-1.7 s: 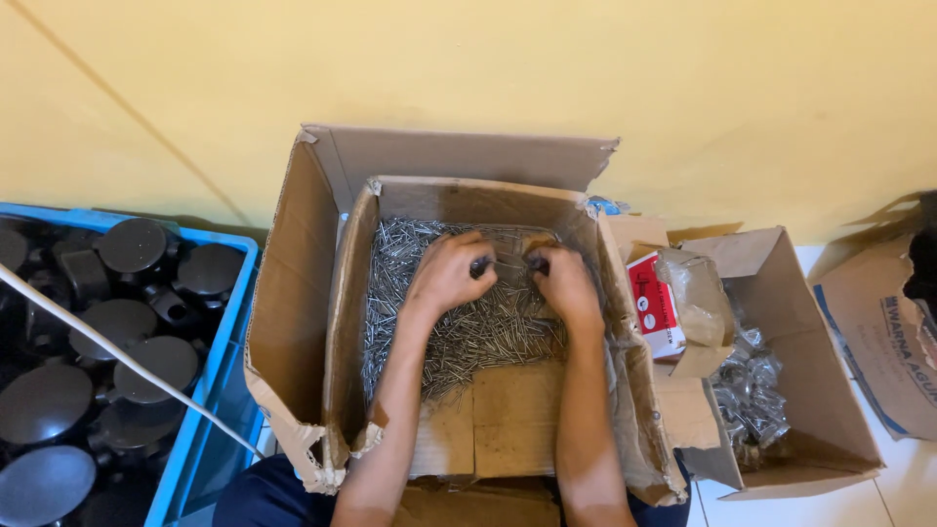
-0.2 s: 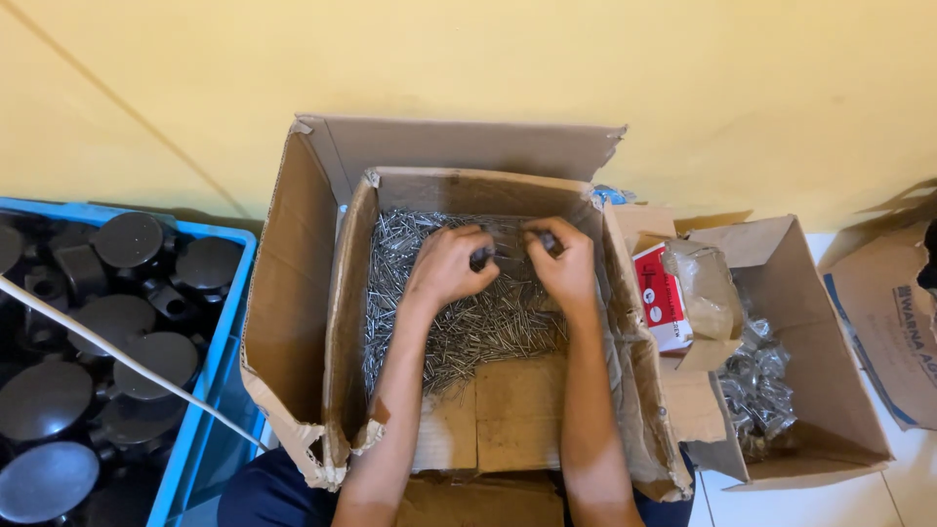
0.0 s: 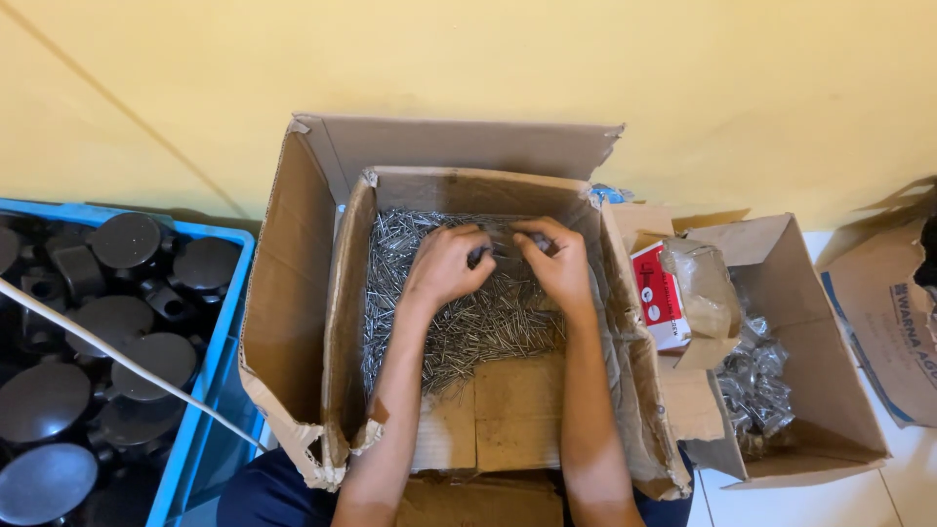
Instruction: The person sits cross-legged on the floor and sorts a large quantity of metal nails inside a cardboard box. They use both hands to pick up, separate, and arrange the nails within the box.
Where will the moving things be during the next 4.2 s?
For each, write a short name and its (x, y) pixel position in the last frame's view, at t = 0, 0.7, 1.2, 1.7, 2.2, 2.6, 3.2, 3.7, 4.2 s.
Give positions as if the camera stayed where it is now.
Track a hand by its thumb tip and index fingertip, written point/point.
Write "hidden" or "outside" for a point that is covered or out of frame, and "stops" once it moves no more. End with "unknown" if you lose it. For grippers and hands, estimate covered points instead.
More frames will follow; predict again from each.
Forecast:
right hand: (518, 243)/(514, 233) (509, 249)/(510, 241) (512, 259)/(512, 254) (509, 259)/(507, 256) (507, 256)/(509, 262) (515, 250)/(526, 263) (528, 251)/(530, 249) (524, 253)/(523, 248) (525, 250)/(522, 244)

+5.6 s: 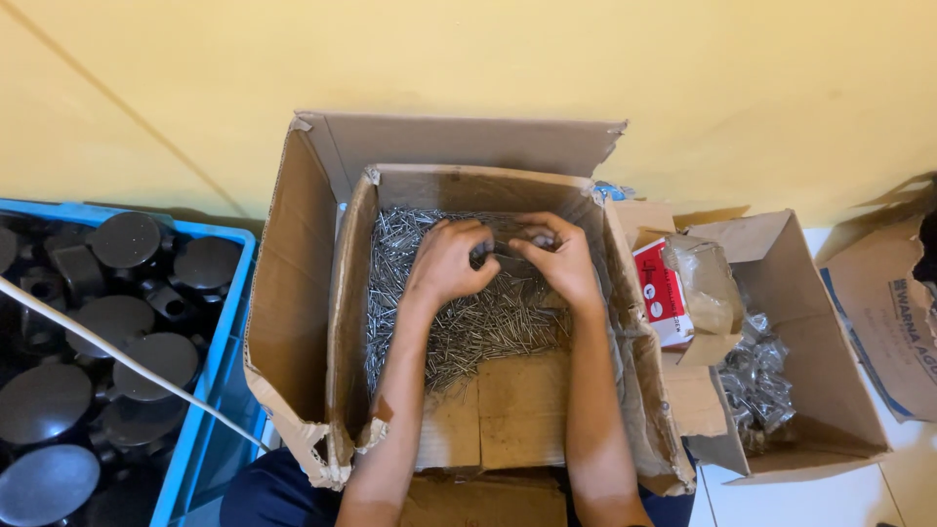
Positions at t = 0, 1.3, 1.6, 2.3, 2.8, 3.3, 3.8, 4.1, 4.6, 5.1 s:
right hand: (509, 249)/(515, 228) (505, 256)/(508, 256) (509, 257)/(514, 255) (529, 258)/(528, 244) (530, 274)/(530, 266) (545, 264)/(540, 255) (530, 239)/(541, 216) (528, 234)/(529, 221) (519, 245)/(519, 233) (513, 254)/(511, 248)

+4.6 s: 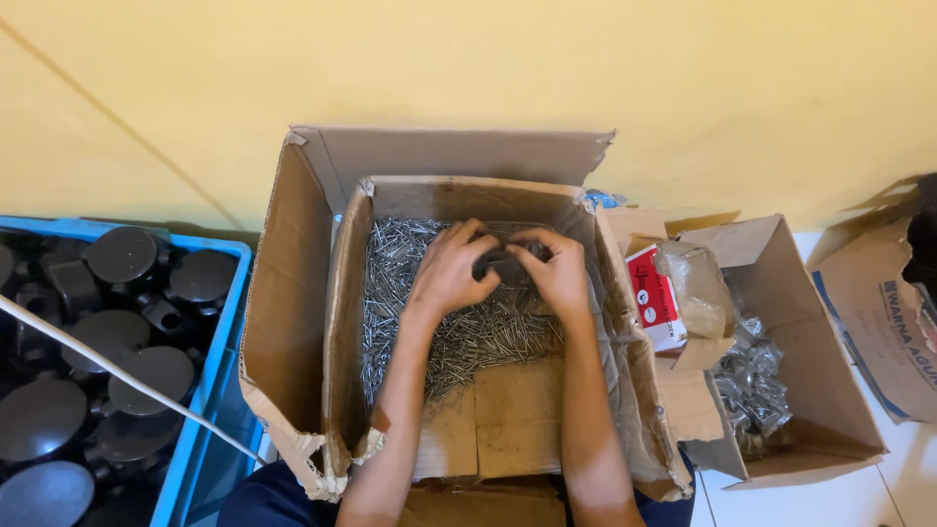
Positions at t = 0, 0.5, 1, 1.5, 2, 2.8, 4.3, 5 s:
small bundle of metal nails: (486, 263) (484, 257) (484, 257) (486, 257) (489, 261) (492, 271) (494, 377) (502, 385)
left hand: (489, 272)/(493, 252) (488, 269)/(490, 248) (487, 267)/(490, 246) (488, 269)/(490, 247) (491, 270)/(491, 261) (490, 268)/(486, 269) (482, 389)/(480, 388) (484, 396)/(487, 391)
right hand: (513, 251)/(512, 240) (506, 261)/(505, 254) (502, 263)/(504, 263) (502, 258)/(504, 273) (518, 277)/(518, 266) (522, 289)/(520, 277) (520, 356)/(518, 344) (524, 345)/(524, 331)

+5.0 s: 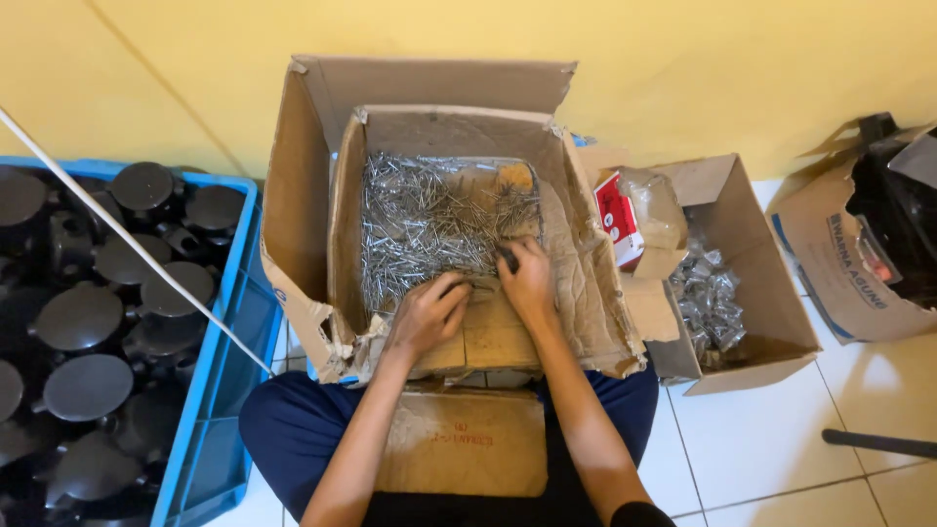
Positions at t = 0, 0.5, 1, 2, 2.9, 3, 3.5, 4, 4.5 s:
right hand: (498, 257)/(498, 245) (494, 258)/(492, 250) (496, 258)/(491, 249) (483, 293)/(478, 281) (487, 300)/(479, 293) (484, 305)/(478, 298) (484, 245)/(482, 227) (464, 224)/(461, 216) (488, 255)/(491, 238)

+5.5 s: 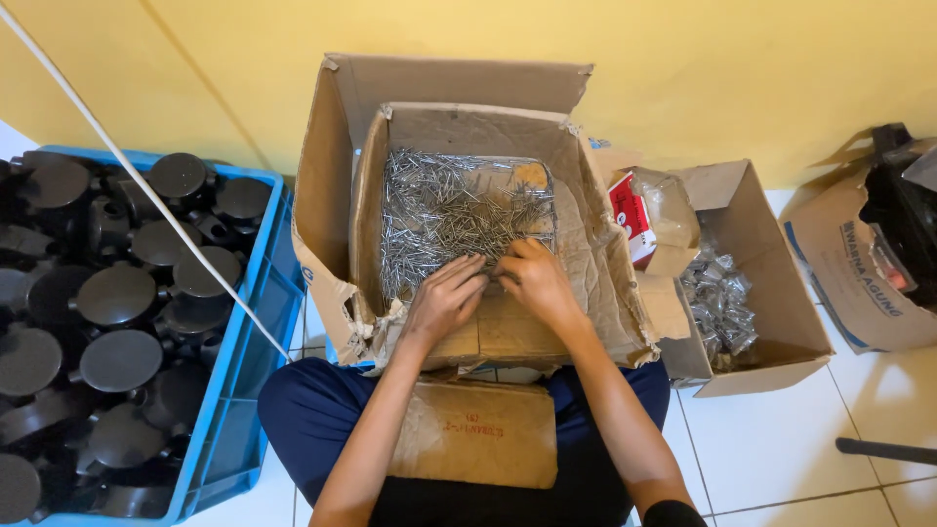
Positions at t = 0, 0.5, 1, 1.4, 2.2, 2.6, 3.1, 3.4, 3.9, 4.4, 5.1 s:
right hand: (501, 280)/(502, 276) (506, 289)/(502, 283) (511, 264)/(509, 256) (513, 215)/(521, 211) (497, 247)/(496, 241) (492, 267)/(489, 256) (499, 278)/(501, 275) (498, 285)/(496, 281) (519, 259)/(517, 250) (522, 262)/(511, 252) (527, 264)/(515, 254)

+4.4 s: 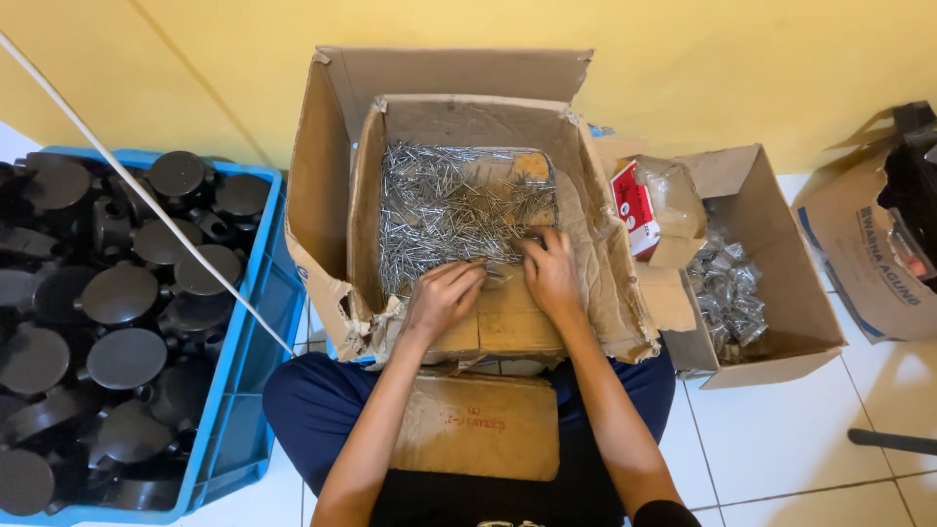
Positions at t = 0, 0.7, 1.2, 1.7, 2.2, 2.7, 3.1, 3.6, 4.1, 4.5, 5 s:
right hand: (524, 253)/(514, 243) (530, 255)/(517, 245) (533, 251)/(524, 245) (519, 253)/(520, 236) (504, 273)/(499, 265) (496, 271)/(501, 274) (496, 278)/(500, 276) (498, 284)/(499, 277) (525, 259)/(524, 252) (525, 260)/(524, 258) (528, 258)/(529, 251)

